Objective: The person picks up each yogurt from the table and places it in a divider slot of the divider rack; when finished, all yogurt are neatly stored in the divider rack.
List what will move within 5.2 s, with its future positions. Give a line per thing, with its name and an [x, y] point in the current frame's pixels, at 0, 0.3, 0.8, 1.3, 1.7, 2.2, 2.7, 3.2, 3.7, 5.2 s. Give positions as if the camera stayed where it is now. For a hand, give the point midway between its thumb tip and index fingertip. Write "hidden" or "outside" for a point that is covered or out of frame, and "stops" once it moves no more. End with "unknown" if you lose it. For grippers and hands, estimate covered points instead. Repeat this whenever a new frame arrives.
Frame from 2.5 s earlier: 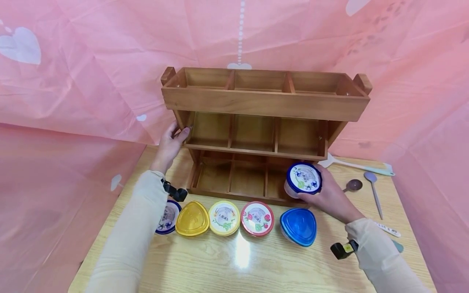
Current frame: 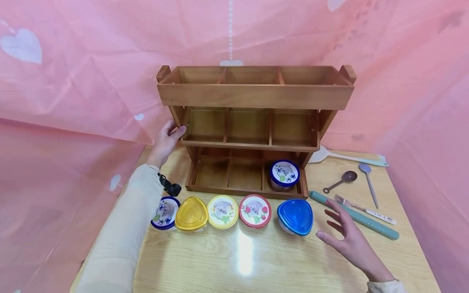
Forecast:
triangular yogurt cup with blue lid: [295, 216] [295, 216] [295, 216] [295, 216] [295, 216] [295, 216] [303, 205] [287, 187] [271, 175] [245, 166]
right hand: [328, 213] [321, 210] [315, 210] [307, 210] [305, 209] [305, 210] [313, 201] [299, 184] [281, 171] [255, 163]

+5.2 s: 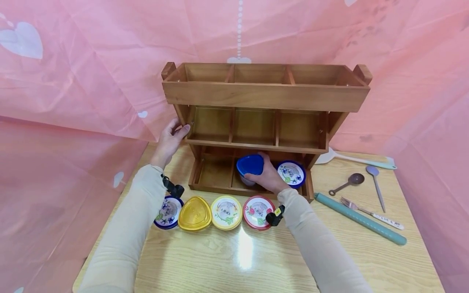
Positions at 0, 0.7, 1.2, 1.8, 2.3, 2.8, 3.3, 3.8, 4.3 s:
round yogurt cup with red-rimmed lid: [258, 212] [258, 212] [258, 212] [258, 212] [258, 212] [260, 212] [259, 212] [265, 210] [266, 196]
right hand: [260, 163] [260, 162] [267, 168] [276, 191] [275, 208] [271, 213] [270, 213] [275, 211] [277, 197]

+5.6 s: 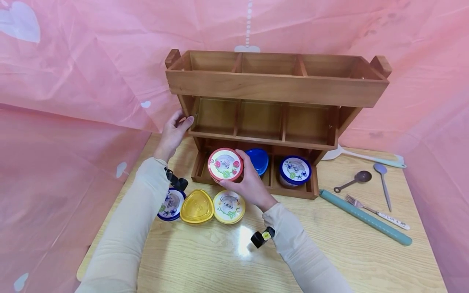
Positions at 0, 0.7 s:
round yogurt cup with red-rimmed lid: [226, 165] [216, 159]
right hand: [236, 166] [226, 158]

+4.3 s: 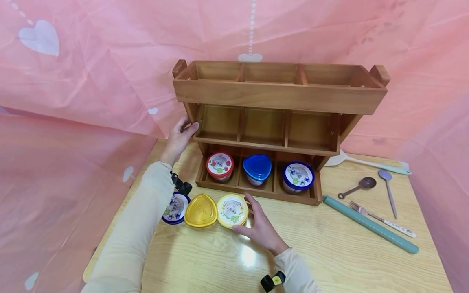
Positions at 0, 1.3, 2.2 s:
round yogurt cup with yellow-rimmed lid: [232, 211] [237, 212] [292, 177]
right hand: [246, 209] [248, 214] [305, 181]

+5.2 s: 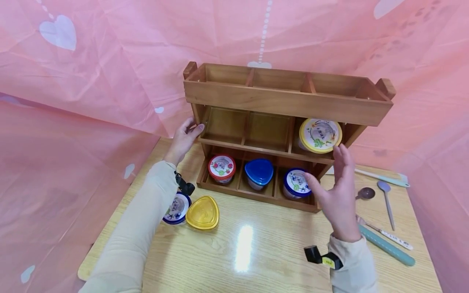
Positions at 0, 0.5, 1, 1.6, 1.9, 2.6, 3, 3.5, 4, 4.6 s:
triangular yogurt cup with yellow lid: [203, 213] [203, 213] [203, 213] [203, 213] [203, 213] [201, 213] [202, 213] [212, 213] [235, 207] [259, 170]
right hand: [330, 161] [289, 182] [247, 199] [222, 211] [216, 212] [211, 212] [212, 212] [223, 213] [244, 206] [271, 171]

